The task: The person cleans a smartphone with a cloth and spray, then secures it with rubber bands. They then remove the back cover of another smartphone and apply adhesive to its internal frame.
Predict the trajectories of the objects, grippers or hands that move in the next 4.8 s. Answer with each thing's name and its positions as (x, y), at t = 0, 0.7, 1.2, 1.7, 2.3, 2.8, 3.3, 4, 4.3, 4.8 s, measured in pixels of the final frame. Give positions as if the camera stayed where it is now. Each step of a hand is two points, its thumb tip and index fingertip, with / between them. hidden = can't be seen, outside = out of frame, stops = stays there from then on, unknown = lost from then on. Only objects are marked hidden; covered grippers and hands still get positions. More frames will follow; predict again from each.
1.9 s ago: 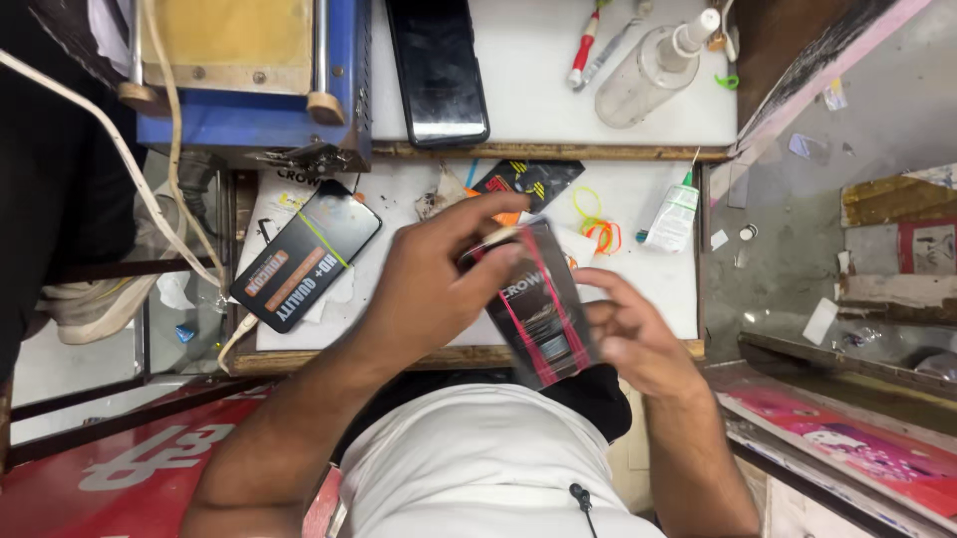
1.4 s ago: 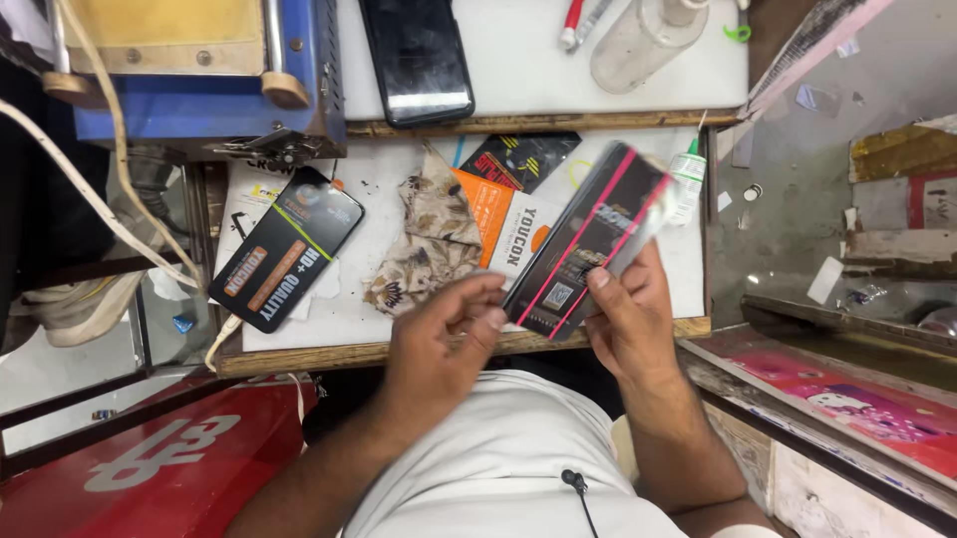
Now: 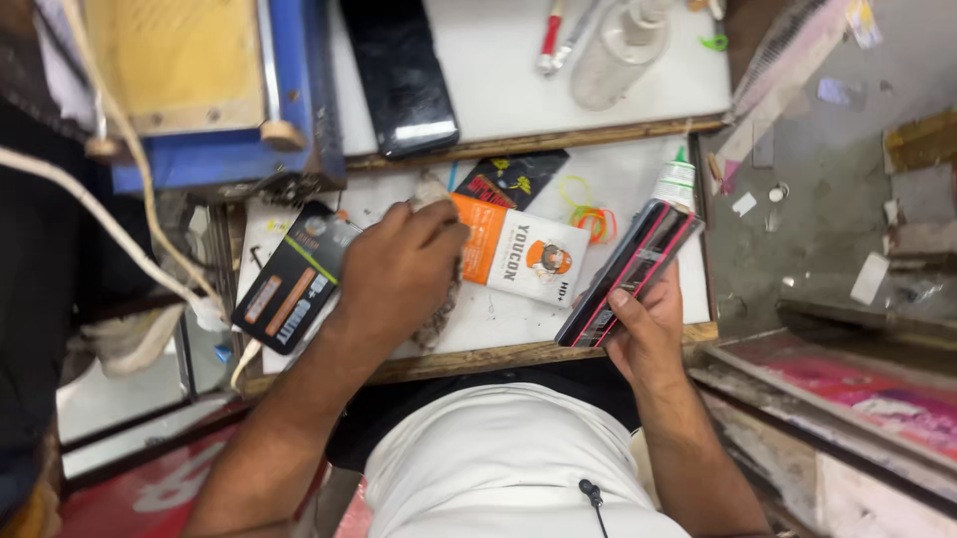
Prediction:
smartphone with black CROWN screen cover: (628, 273) (614, 275) (612, 274) (615, 276) (613, 274) (614, 274) (615, 281) (624, 286) (606, 298) (602, 293)
stained beige cloth: (434, 269) outside (541, 26) outside hidden hidden hidden (515, 131) (461, 315) (554, 321)
left hand: (446, 250)/(464, 230) outside (550, 74)/(543, 39) outside outside outside outside (493, 79)/(482, 85) (456, 281)/(455, 281) (560, 297)/(539, 287)
right hand: (615, 293)/(640, 233) (603, 289)/(624, 229) (603, 291)/(622, 231) (604, 288)/(627, 230) (601, 287)/(626, 226) (599, 286)/(623, 228) (601, 292)/(628, 229) (609, 299)/(636, 230) (596, 319)/(616, 233) (576, 318)/(607, 236)

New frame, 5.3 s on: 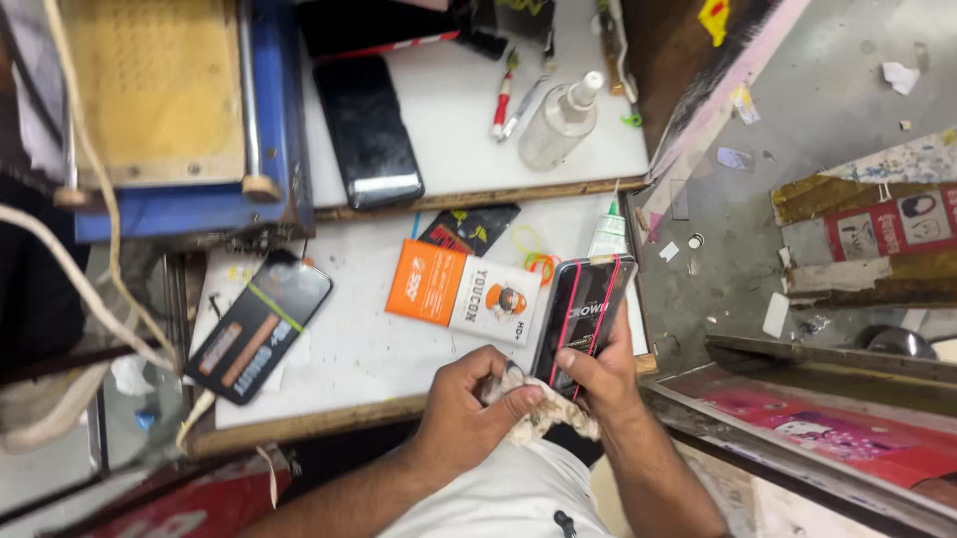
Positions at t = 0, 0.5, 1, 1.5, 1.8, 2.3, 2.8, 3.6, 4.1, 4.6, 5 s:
smartphone with black CROWN screen cover: (580, 326) (565, 324) (531, 399) (564, 377) (607, 349) (585, 311) (571, 318) (547, 320) (532, 326) (446, 378) (411, 343)
stained beige cloth: (538, 408) (538, 379) (515, 324) (498, 388) (523, 463) (533, 401) (477, 365) hidden hidden hidden hidden
left hand: (541, 375)/(522, 369) (538, 353)/(512, 356) (490, 269)/(461, 278) (511, 357)/(498, 330) (538, 433)/(518, 416) (531, 395)/(518, 377) (490, 326)/(481, 320) (509, 371)/(506, 343) (481, 374)/(476, 351) (455, 386)/(432, 354) (396, 355)/(389, 338)
right hand: (569, 354)/(583, 276) (584, 327)/(549, 301) (527, 416)/(535, 335) (538, 409)/(563, 320) (575, 374)/(615, 289) (571, 319)/(590, 267) (558, 332)/(583, 274) (569, 353)/(562, 292) (540, 377)/(550, 308) (473, 393)/(472, 373) (547, 314)/(542, 294)

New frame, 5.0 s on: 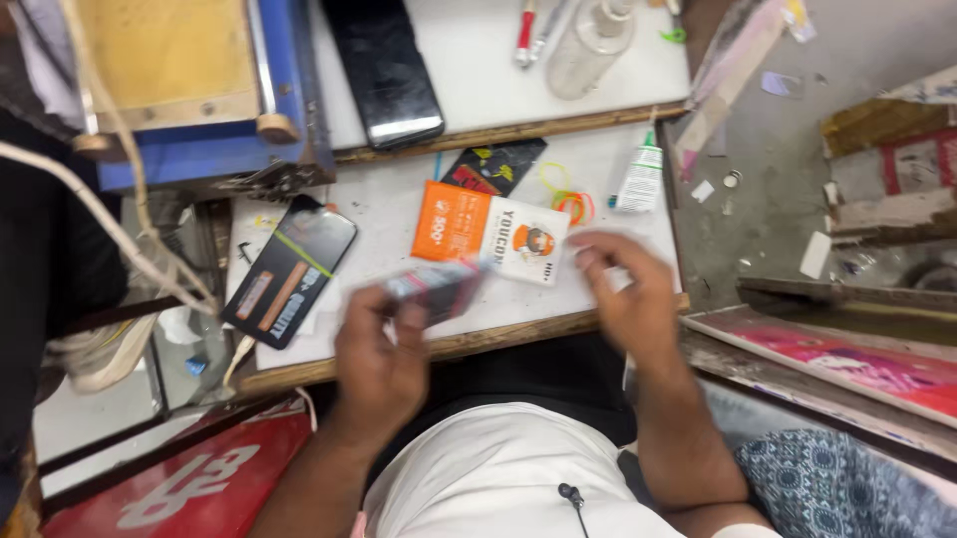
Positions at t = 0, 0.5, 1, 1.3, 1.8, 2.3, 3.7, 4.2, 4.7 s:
smartphone with black CROWN screen cover: (431, 291) (458, 308) (522, 386) (487, 294) (485, 248) (523, 237) (509, 250) (480, 279) (451, 259)
orange rubber band: hidden (597, 219) (550, 254) (518, 278) hidden hidden (506, 235) (499, 227) (457, 205)
left hand: (416, 303)/(408, 286) (453, 284)/(454, 257) (532, 383)/(547, 350) (495, 291)/(496, 261) (477, 263)/(474, 247) (516, 261)/(514, 242) (508, 276)/(496, 242) (476, 279)/(481, 260) (446, 258)/(449, 242)
right hand: (574, 264)/(570, 243) (599, 233)/(602, 227) (565, 315)/(569, 322) (648, 345)/(616, 349) (539, 336)/(541, 295) (538, 317)/(543, 299) (522, 257)/(521, 218) (545, 247)/(543, 210) (578, 202)/(571, 187)

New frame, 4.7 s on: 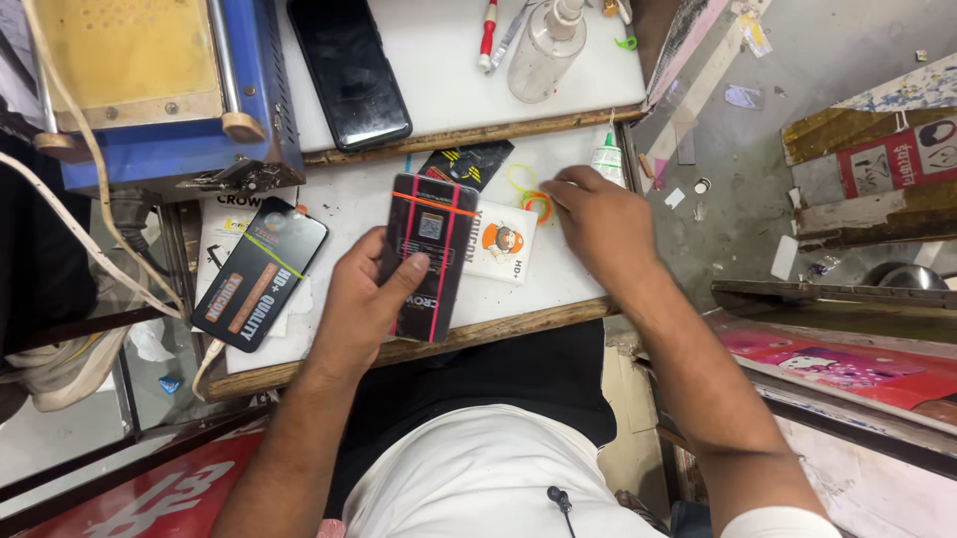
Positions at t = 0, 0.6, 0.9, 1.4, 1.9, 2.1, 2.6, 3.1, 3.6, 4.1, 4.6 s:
smartphone with black CROWN screen cover: (429, 259) (474, 263) (475, 346) (499, 263) (514, 275) (488, 251) (474, 273) (447, 238) (393, 245) (405, 256) (485, 282)
orange rubber band: (434, 205) (488, 215) (527, 328) (525, 258) (543, 271) (510, 238) (481, 224) (495, 203) (455, 260) (413, 319) (464, 344)
yellow-green rubber band: hidden hidden (515, 267) (488, 264) (500, 277) (477, 259) (472, 257) (469, 231) (443, 263) (415, 296) (473, 319)
yellow-green rubber band: hidden hidden hidden hidden hidden hidden hidden hidden hidden (559, 192) (518, 233)
left hand: (423, 258)/(427, 242) (459, 269)/(478, 241) (470, 336)/(482, 305) (469, 281)/(477, 263) (478, 287)/(485, 269) (468, 284)/(469, 261) (465, 280)/(469, 261) (434, 284)/(415, 238) (404, 250)/(380, 235) (408, 240)/(406, 212) (479, 263)/(503, 228)
right hand: (554, 199)/(547, 185) (506, 247)/(498, 247) (569, 293)/(559, 290) (556, 291)/(549, 276) (614, 267)/(567, 257) (506, 338)/(505, 301) (514, 277)/(519, 264) (551, 239)/(559, 218) (548, 205)/(553, 195) (564, 193)/(569, 187) (537, 232)/(541, 223)

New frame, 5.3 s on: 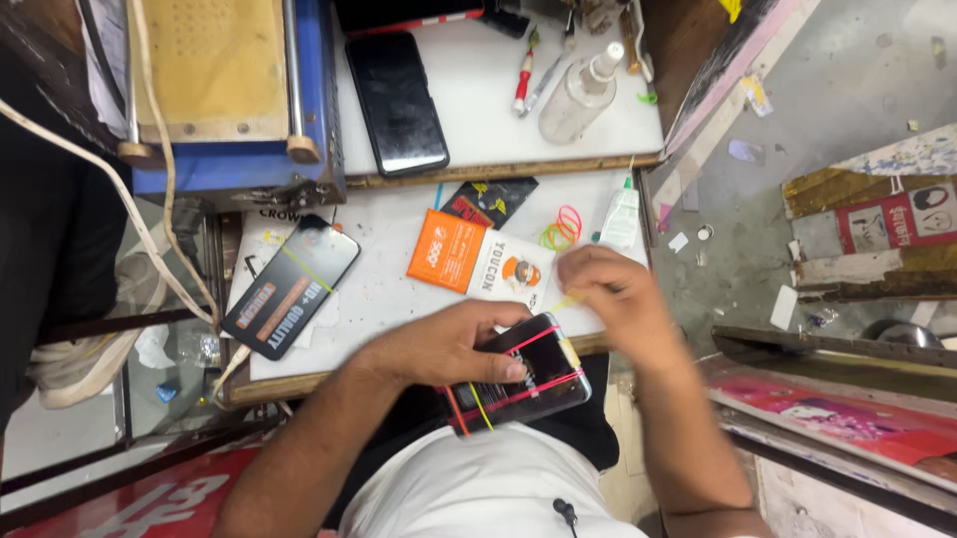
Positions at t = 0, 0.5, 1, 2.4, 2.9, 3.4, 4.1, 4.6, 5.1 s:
smartphone with black CROWN screen cover: (516, 375) (540, 277) (525, 265) (530, 306) (443, 251) (469, 261) (531, 330) (520, 284) (493, 260)
orange rubber band: (456, 411) hidden hidden hidden (439, 309) (455, 319) (475, 380) (473, 351) (472, 318)
yellow-green rubber band: (480, 405) hidden hidden hidden (446, 287) (466, 298) (497, 367) (490, 337) (483, 303)
yellow-green rubber band: (561, 306) (607, 301) (588, 265) (558, 308) (448, 207) (480, 222) (561, 305) (535, 284) (508, 233)
pink rubber band: hidden hidden hidden hidden (572, 208) (571, 217) (578, 256) (583, 288) (543, 275)
left hand: (521, 376)/(542, 345) (528, 290)/(527, 274) (512, 280)/(517, 253) (534, 322)/(533, 294) (447, 265)/(443, 248) (467, 273)/(466, 252) (512, 345)/(533, 316) (500, 294)/(502, 277) (485, 286)/(482, 259)
right hand: (582, 289)/(583, 291) (730, 281)/(681, 253) (678, 261)/(647, 241) (550, 265)/(543, 280) (581, 235)/(579, 220) (577, 227)/(579, 222) (583, 279)/(560, 284) (709, 243)/(641, 226) (723, 295)/(633, 235)

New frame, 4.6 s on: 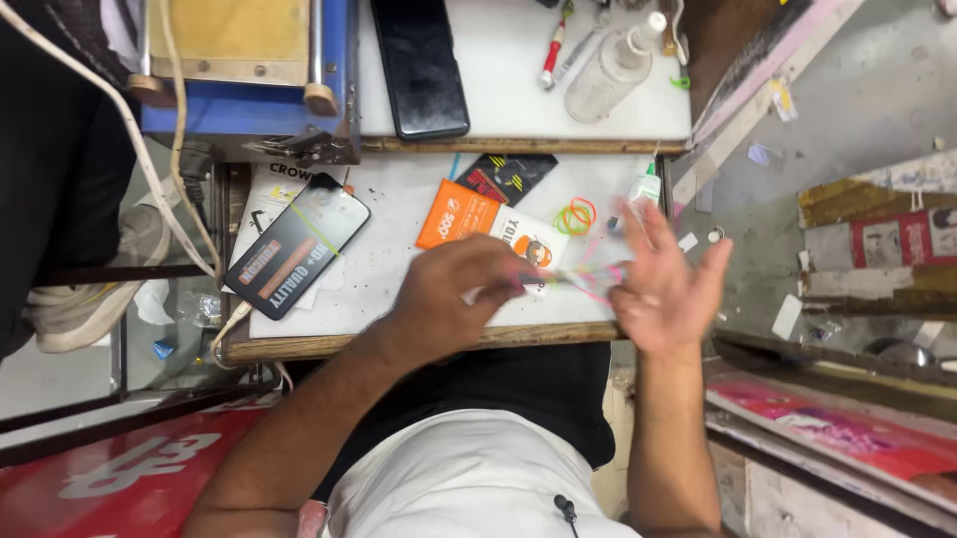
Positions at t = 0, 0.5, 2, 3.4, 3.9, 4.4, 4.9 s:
smartphone with black CROWN screen cover: (535, 276) (509, 250) (534, 283) (543, 279) (534, 279) (557, 292) (588, 279)
orange rubber band: (484, 342) (485, 309) (518, 359) (516, 346) (514, 346) (525, 344) (536, 341)
yellow-green rubber band: (501, 328) (497, 294) (531, 330) (528, 319) (522, 318) (538, 323) (557, 313)
yellow-green rubber band: (550, 276) (526, 224) (547, 226) (559, 233) (544, 230) (586, 273) (624, 230)
pink rubber band: (595, 284) (557, 269) (533, 271) (540, 277) (532, 274) (550, 300) (592, 271)
left hand: (514, 286)/(518, 268) (499, 277)/(498, 249) (524, 296)/(492, 240) (501, 275)/(504, 253) (495, 270)/(500, 242) (529, 315)/(529, 270) (523, 334)/(536, 295)
right hand: (727, 245)/(658, 225) (742, 297)/(652, 232) (579, 302)/(587, 293) (584, 288)/(586, 253) (574, 293)/(569, 251) (582, 295)/(583, 271) (642, 306)/(564, 245)

